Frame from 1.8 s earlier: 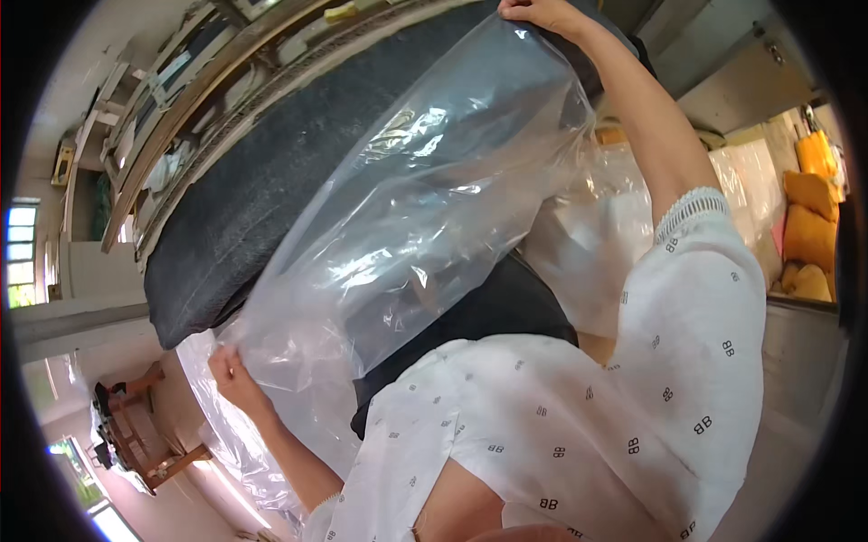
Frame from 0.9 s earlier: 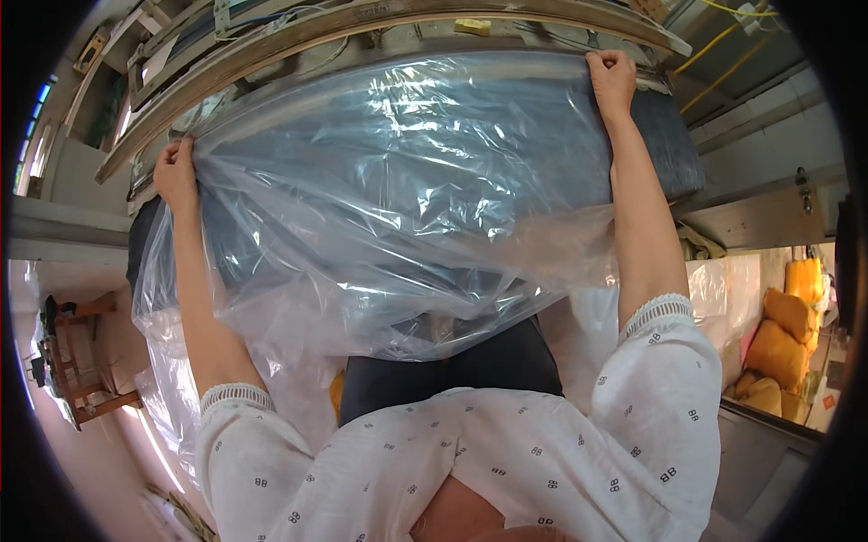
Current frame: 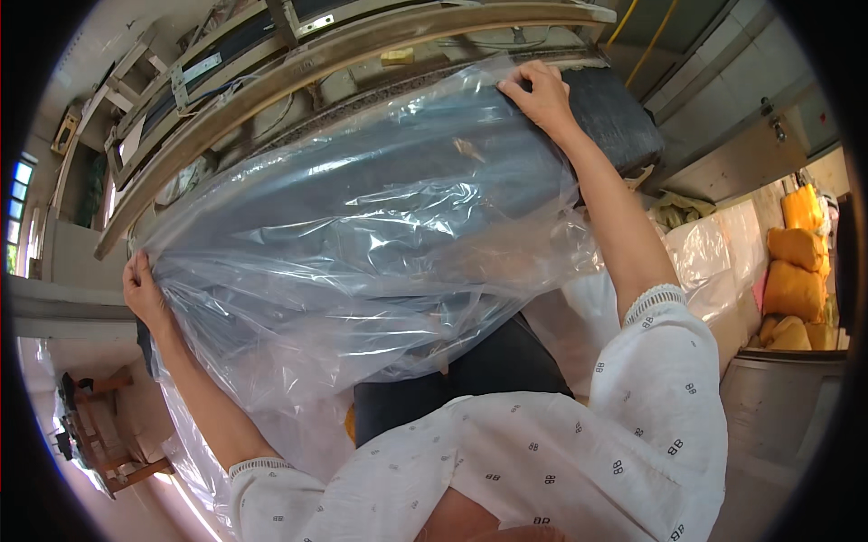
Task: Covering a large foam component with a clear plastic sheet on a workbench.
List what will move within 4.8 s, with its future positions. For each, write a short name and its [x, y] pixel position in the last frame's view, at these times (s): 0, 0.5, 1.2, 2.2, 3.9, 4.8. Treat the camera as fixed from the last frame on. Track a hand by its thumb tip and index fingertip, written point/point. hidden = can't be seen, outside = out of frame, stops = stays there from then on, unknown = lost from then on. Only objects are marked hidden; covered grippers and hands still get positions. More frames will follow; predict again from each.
clear plastic sheet: [353, 244] [357, 259] [299, 323] [437, 241] [430, 220] [524, 145]
clear plastic sheet: [576, 312] [576, 312] [576, 312] [576, 312] [572, 304] [641, 329]
left hand: [145, 251]/[147, 252] [486, 359]/[496, 321] unknown
right hand: [506, 82]/[518, 85] [541, 74]/[540, 76] [554, 312]/[522, 309] [626, 272]/[624, 268] [625, 253]/[624, 272] [698, 334]/[693, 347]

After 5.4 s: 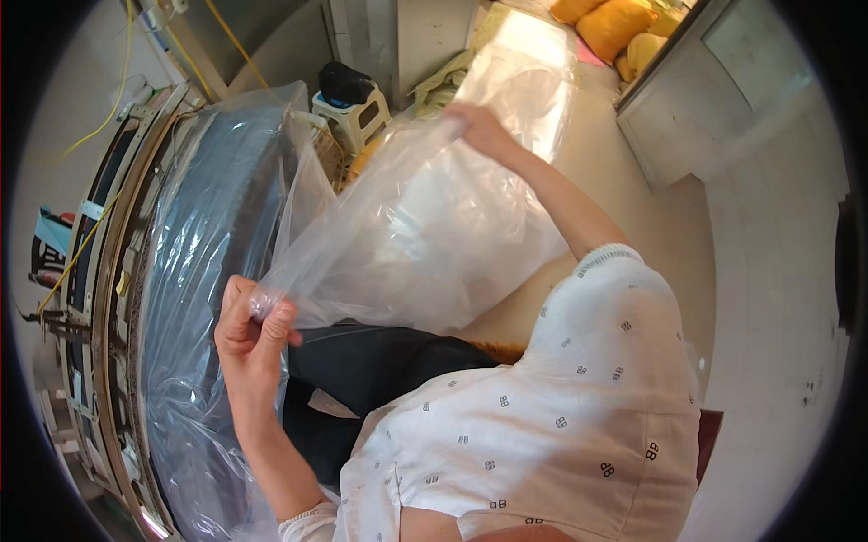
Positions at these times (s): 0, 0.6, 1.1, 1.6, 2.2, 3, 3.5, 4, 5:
clear plastic sheet: [414, 230] [258, 476] [316, 489] [293, 494] [274, 510] [278, 492] [288, 407] [271, 376] [257, 428]
left hand: [290, 308]/[284, 309] [180, 525]/[179, 528] outside [186, 498]/[187, 496] outside outside outside outside outside
right hand: [454, 130]/[444, 116] outside [232, 472]/[205, 480] [215, 481]/[175, 476] [187, 386]/[194, 379] [284, 376]/[285, 381] [361, 119]/[363, 116] [158, 219]/[153, 214] [130, 194]/[131, 194]

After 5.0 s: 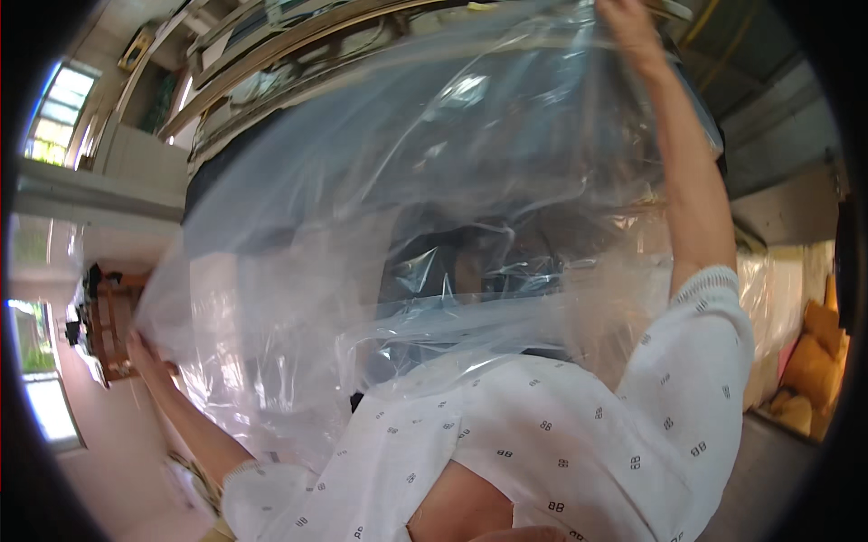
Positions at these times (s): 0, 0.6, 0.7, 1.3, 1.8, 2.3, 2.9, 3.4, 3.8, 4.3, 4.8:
clear plastic sheet: [407, 224] [402, 200] [402, 190] [394, 192] [429, 169] [476, 184] [484, 215] [474, 215] [427, 188] [431, 179] [428, 176]
left hand: [128, 330]/[131, 323] [201, 147]/[202, 149] [205, 142]/[205, 145] [195, 153]/[198, 154] [199, 156]/[198, 157] [164, 194]/[161, 185] [209, 267]/[203, 272] [210, 295]/[212, 294] [227, 143]/[226, 143] [238, 115]/[232, 127] [218, 132]/[219, 138]
right hand: outside [671, 46]/[673, 46] [670, 43]/[674, 44] [682, 44]/[688, 53] [679, 53]/[689, 58] [652, 105]/[666, 86] [606, 102]/[602, 78] [615, 25]/[612, 28] [615, 35]/[618, 35] [618, 32]/[630, 32] [642, 22]/[643, 36]

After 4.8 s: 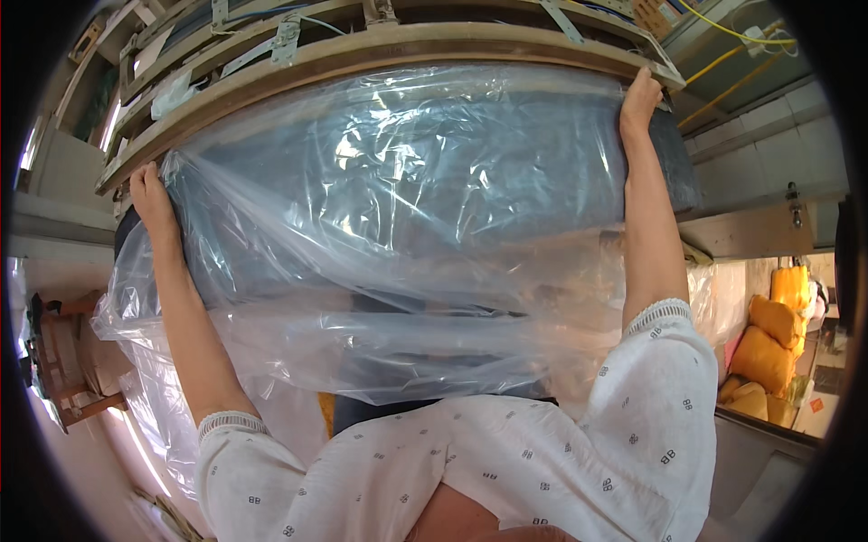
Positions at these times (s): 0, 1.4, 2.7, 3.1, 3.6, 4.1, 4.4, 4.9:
clear plastic sheet: [400, 230] [315, 231] [364, 214] [376, 198] [372, 205] [374, 203] [326, 241] [311, 272]
left hand: [154, 160]/[155, 167] [170, 373]/[169, 365] [185, 150]/[185, 150] [195, 130]/[195, 130] [174, 143]/[170, 149] [175, 139]/[180, 154] [151, 188]/[151, 186] [147, 365]/[148, 339]
right hand: [639, 68]/[633, 78] [480, 142]/[480, 136] [642, 119]/[641, 121] [640, 116]/[642, 121] [641, 119]/[646, 127] [645, 117]/[648, 119] [567, 167]/[555, 151] [407, 288]/[397, 280]

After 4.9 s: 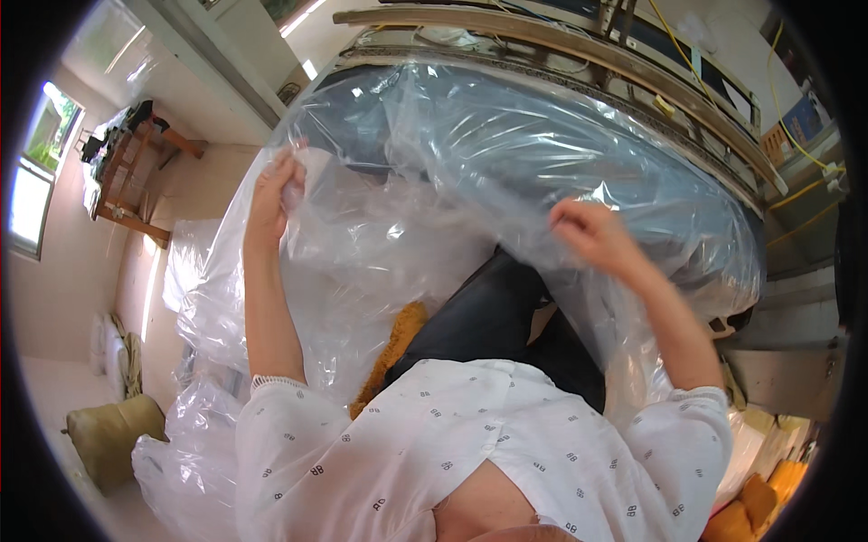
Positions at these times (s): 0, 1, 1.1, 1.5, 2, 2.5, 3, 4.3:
clear plastic sheet: [522, 176] [664, 302] [663, 303] [642, 295] [651, 297] [623, 289] [651, 279] [652, 249]
left hand: [300, 167]/[309, 155] [665, 181]/[674, 168] [671, 219]/[688, 201] [648, 192]/[681, 186] [656, 229]/[663, 203] [659, 205]/[669, 195] [675, 193]/[695, 156] [674, 163]/[674, 163]
right hand: [572, 229]/[567, 221] [682, 269]/[680, 253] [679, 268]/[680, 254] [683, 285]/[677, 251] [711, 301]/[684, 241] [615, 330]/[605, 332] [693, 211]/[686, 188] [703, 181]/[693, 173]

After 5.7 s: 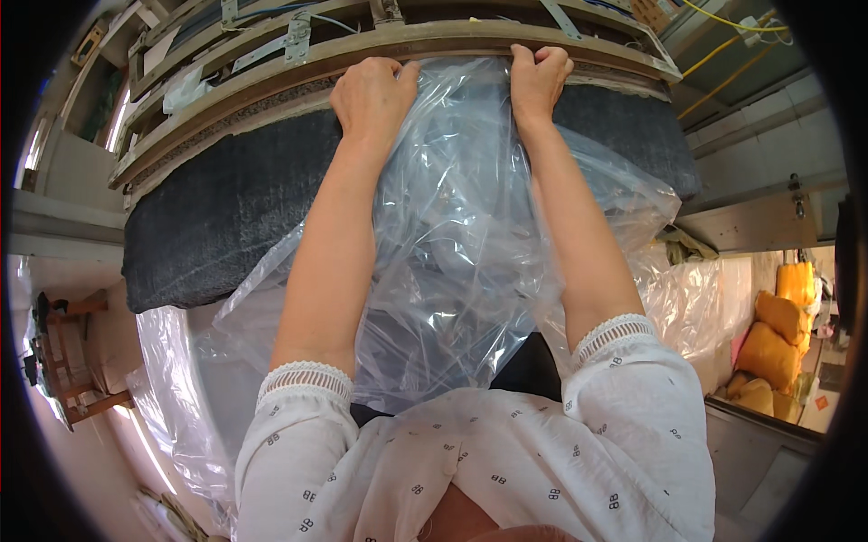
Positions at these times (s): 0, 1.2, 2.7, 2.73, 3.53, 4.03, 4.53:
clear plastic sheet: [454, 230] [513, 314] [408, 495] [412, 488] [515, 320] [528, 230] [409, 271]
left hand: [415, 68]/[396, 75] [574, 129]/[570, 86] unknown
right hand: [515, 49]/[538, 54] [601, 190]/[596, 193] [617, 398]/[609, 383] [597, 413]/[593, 392] [716, 344]/[721, 343] [682, 143]/[686, 122] [673, 124]/[674, 124]

